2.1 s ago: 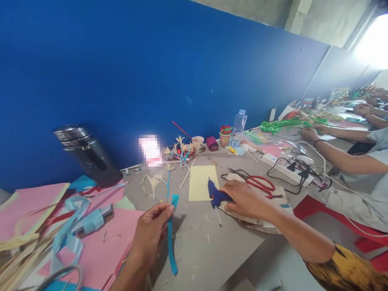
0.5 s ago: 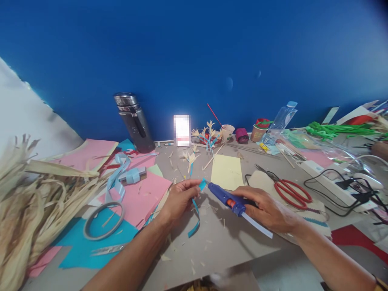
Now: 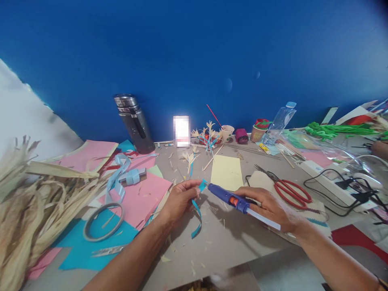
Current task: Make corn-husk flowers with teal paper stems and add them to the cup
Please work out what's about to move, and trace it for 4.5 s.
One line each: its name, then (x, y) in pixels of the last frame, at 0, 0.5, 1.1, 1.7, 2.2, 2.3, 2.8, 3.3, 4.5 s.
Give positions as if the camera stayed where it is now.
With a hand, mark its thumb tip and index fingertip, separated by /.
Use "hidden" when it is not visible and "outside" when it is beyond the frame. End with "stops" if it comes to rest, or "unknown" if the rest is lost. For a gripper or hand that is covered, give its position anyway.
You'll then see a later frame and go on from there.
blue hot glue gun: (232, 200) (233, 194) (233, 187) (238, 191) stops
teal paper strip: (198, 210) (198, 210) (194, 209) (195, 208) (201, 200) (204, 197) (197, 201) (203, 202) (195, 207)
corn-husk flower: (190, 160) (189, 160) (187, 158) (183, 157) (188, 160) (193, 160) (195, 163) (197, 165) (186, 169)
left hand: (201, 193)/(202, 185) (201, 192)/(203, 184) (203, 186)/(199, 185) (201, 185)/(194, 190) (188, 188)/(194, 197) (189, 188)/(195, 200) (191, 183)/(190, 201) (193, 182)/(195, 188) (186, 178)/(186, 181)
right hand: (241, 204)/(231, 201) (241, 201)/(232, 199) (240, 194)/(235, 186) (197, 182)/(200, 184) (196, 174)/(197, 176) (196, 175)/(196, 177) (196, 179)/(196, 179) (195, 177)/(199, 183) (193, 183)/(188, 187)

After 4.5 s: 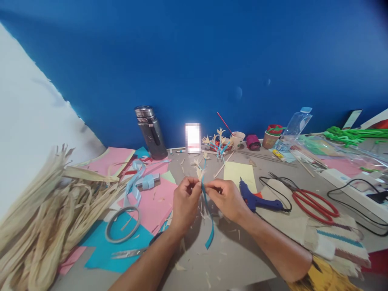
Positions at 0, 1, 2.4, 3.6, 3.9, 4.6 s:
teal paper strip: (209, 213) (228, 228) (235, 225) (221, 210) (221, 210) (214, 214)
left hand: (200, 184)/(200, 187) (207, 188)/(205, 189) (209, 188)/(205, 189) (208, 186)/(209, 187) (207, 186)/(203, 188) (205, 185)/(202, 188)
right hand: (207, 189)/(201, 193) (212, 189)/(209, 192) (209, 189)/(208, 197) (206, 190)/(210, 198) stops

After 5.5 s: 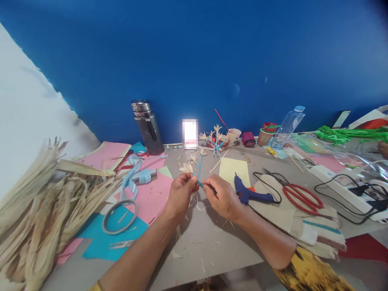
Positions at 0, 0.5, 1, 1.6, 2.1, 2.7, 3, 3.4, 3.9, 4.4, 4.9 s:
teal paper strip: (201, 184) (204, 188) (206, 186) (200, 184) (207, 192) (200, 187) (202, 185) (202, 182) (200, 178) stops
corn-husk flower: (187, 169) (185, 170) (190, 167) (188, 170) (190, 167) (191, 167) (191, 167) (192, 164) (198, 162) (191, 163) (189, 161)
left hand: (199, 176)/(196, 181) (197, 179)/(193, 184) (199, 177)/(196, 183) (200, 177)/(194, 187) (201, 181)/(196, 189) (202, 182)/(196, 189) (202, 177)/(203, 184) (205, 183)/(205, 184) (204, 181)/(204, 183) (204, 181)/(199, 183) (200, 177)/(200, 183)
right hand: (205, 186)/(203, 190) (202, 188)/(200, 190) (201, 189)/(202, 193) (203, 188)/(202, 196) (203, 185)/(204, 194) (199, 193)/(203, 196) (202, 189)/(205, 195) stops

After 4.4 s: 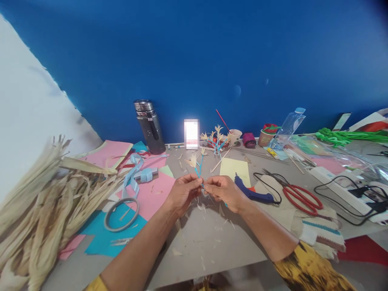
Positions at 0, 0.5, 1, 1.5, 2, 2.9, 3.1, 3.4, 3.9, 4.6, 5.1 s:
corn-husk flower: (192, 162) (190, 160) (185, 161) (185, 160) (190, 157) (188, 156) (182, 159) (187, 154) (194, 152) (184, 156) (194, 152)

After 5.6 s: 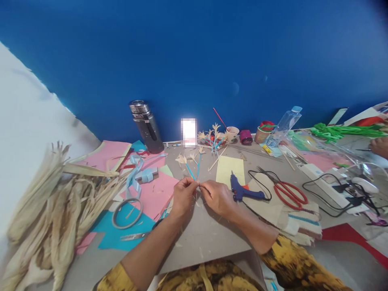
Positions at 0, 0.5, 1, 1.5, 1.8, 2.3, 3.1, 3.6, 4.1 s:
corn-husk flower: (182, 160) (177, 163) (182, 159) (183, 156) (185, 156) (179, 156) (175, 160) (180, 156) (173, 157)
left hand: (199, 182)/(195, 188) (202, 182)/(199, 185) (202, 182)/(202, 182) (202, 183)/(199, 189) (206, 184)/(207, 185) (201, 184)/(199, 190) (204, 184)/(205, 186) (203, 183)/(196, 191) (200, 180)/(202, 185)
right hand: (202, 189)/(199, 192) (201, 186)/(202, 193) (201, 186)/(201, 194) (203, 188)/(201, 196) (204, 187)/(204, 197) (205, 189)/(203, 194) (202, 188)/(205, 197) (202, 192)/(206, 202) (203, 187)/(201, 198)

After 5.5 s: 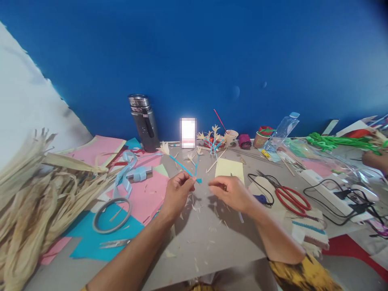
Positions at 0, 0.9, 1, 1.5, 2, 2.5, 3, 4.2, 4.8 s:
blue hot glue gun: (253, 199) (243, 194) (240, 201) (225, 214) (227, 210) (232, 210) (235, 193) (231, 194) (231, 194)
teal paper strip: (187, 171) (190, 174) (190, 174) (191, 174) (192, 175) (192, 174) (192, 174) (197, 178) (193, 181)
corn-husk flower: (165, 150) (172, 154) (173, 154) (175, 154) (173, 154) (171, 156) (170, 157) (175, 157) (178, 160)
left hand: (197, 178)/(193, 188) (198, 181)/(194, 189) (198, 182)/(194, 190) (200, 184)/(196, 193) (201, 184)/(196, 191) (201, 183)/(198, 189) (203, 183)/(197, 188) (208, 187)/(204, 194) (202, 192)/(197, 199)
right hand: (214, 188)/(212, 192) (251, 200)/(241, 189) (249, 208)/(238, 195) (236, 222)/(225, 208) (239, 219)/(228, 208) (243, 219)/(232, 208) (244, 200)/(238, 189) (214, 195)/(214, 199) (209, 199)/(211, 206)

